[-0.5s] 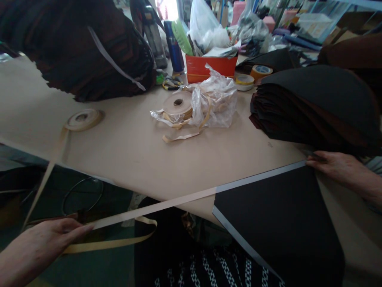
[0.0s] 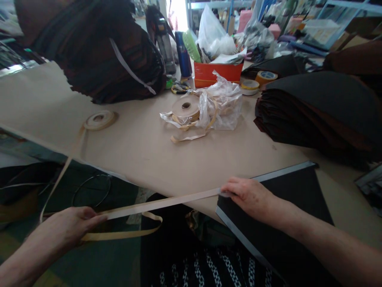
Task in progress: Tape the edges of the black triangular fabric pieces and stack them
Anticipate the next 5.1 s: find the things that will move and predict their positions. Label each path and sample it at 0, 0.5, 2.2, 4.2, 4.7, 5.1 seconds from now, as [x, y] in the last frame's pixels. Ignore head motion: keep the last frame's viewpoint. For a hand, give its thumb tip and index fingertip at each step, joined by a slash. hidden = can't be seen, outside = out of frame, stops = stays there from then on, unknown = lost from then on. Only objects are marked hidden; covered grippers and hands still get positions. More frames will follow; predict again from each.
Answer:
black triangular fabric piece: [286, 203] [286, 203] [276, 220] outside stops
black triangular fabric piece: [325, 96] [325, 96] [325, 96] [325, 96] [338, 58] [310, 106]
small yellow-handled knife: hidden [237, 179] [325, 198] [344, 106] [338, 137] [333, 166]
long beige tape strip trailing from a roll: [164, 204] [176, 202] [211, 176] hidden hidden [205, 168]
right hand: [231, 193]/[225, 196] [236, 185]/[234, 187] [322, 191]/[318, 196] [342, 113]/[344, 102] [372, 75]/[353, 81] unknown

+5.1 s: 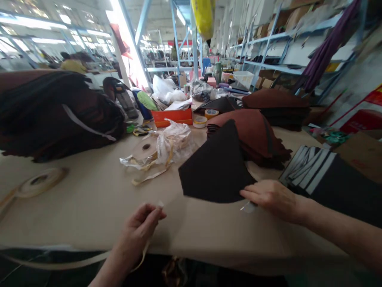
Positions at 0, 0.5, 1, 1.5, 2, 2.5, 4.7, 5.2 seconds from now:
black triangular fabric piece: [230, 137] [219, 188] stops
small yellow-handled knife: [253, 175] [255, 211] [233, 220] [289, 189] [287, 196] [285, 197] [204, 219] [188, 214]
long beige tape strip trailing from a roll: [160, 206] [212, 230] [223, 228] [244, 214] [238, 216] [238, 215] [141, 242] [128, 247]
left hand: [163, 209]/[160, 217] [212, 232]/[207, 247] [223, 235]/[217, 248] [215, 224]/[206, 239] [208, 221]/[199, 236] [209, 221]/[200, 233] [63, 254]/[42, 272] [68, 234]/[56, 236]

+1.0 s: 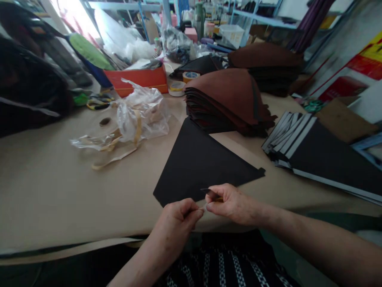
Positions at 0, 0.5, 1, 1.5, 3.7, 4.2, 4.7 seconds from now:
small yellow-handled knife: [213, 195] [271, 157] [267, 164] [266, 165] [182, 197] [163, 194] [177, 214]
long beige tape strip trailing from a roll: [202, 204] [225, 186] [220, 188] [219, 188] [111, 230] [89, 241] [76, 247]
left hand: [202, 211]/[196, 223] [194, 201]/[185, 215] [188, 198]/[179, 212] [189, 198]/[179, 211] [10, 259]/outside [1, 241]/outside [154, 214]/[152, 213]
right hand: [209, 208]/[213, 210] [267, 169]/[269, 170] [268, 172]/[268, 175] [267, 173]/[271, 173] [184, 201]/[186, 206] [164, 200]/[168, 198] [167, 210]/[166, 208]

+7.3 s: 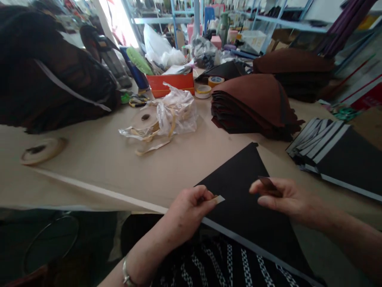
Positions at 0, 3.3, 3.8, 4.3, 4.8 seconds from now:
small yellow-handled knife: [269, 187] [260, 141] [201, 187] [196, 189] [196, 183]
long beige tape strip trailing from a roll: [155, 207] [160, 229] [128, 240] [123, 244] [115, 239]
right hand: [257, 199]/[252, 194] [254, 144]/[256, 143] [199, 190]/[201, 193] [189, 197]/[199, 190] [194, 187]/[199, 194]

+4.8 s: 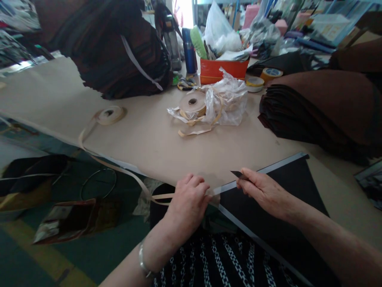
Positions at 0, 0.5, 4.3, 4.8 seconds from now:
black triangular fabric piece with brown back: [328, 96] [328, 96] [335, 193] [296, 169]
small yellow-handled knife: [240, 176] [233, 202] outside [298, 127]
long beige tape strip trailing from a roll: [161, 199] [163, 201] hidden [238, 176]
right hand: [238, 180]/[241, 188] [228, 196]/[221, 180] outside [302, 131]/[295, 130]

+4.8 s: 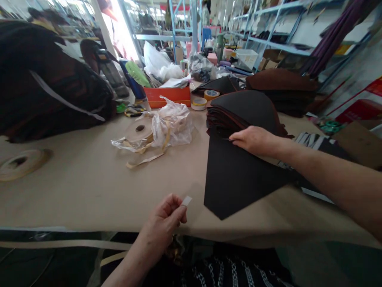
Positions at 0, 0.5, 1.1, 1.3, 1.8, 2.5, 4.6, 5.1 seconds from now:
black triangular fabric piece with brown back: [239, 175] [233, 175] [226, 177] stops
small yellow-handled knife: [232, 140] [272, 169] [239, 206] [236, 206] [295, 175] [294, 183] [286, 183] [209, 235]
long beige tape strip trailing from a roll: [186, 202] [154, 232] [221, 220] [223, 220] [247, 205] [241, 205] [165, 228] [131, 235]
left hand: [186, 206]/[183, 215] [205, 219]/[212, 221] [219, 222]/[216, 235] [220, 223]/[219, 235] [215, 218]/[204, 233] [211, 214]/[196, 226] unknown
right hand: [234, 143]/[231, 142] [272, 169]/[265, 165] [229, 225]/[227, 218] [227, 220]/[231, 224] [293, 188]/[297, 192] [293, 191]/[294, 195] [272, 188]/[277, 191] [209, 233]/[203, 226]

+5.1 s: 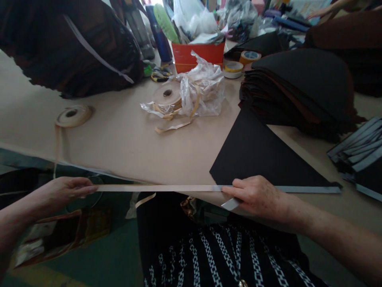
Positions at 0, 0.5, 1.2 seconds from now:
small yellow-handled knife: [232, 204] [234, 175] [230, 199]
long beige tape strip trailing from a roll: [161, 188] [177, 190] [156, 190]
right hand: [232, 203]/[225, 195] [238, 182]/[235, 183] [227, 194]/[218, 179]

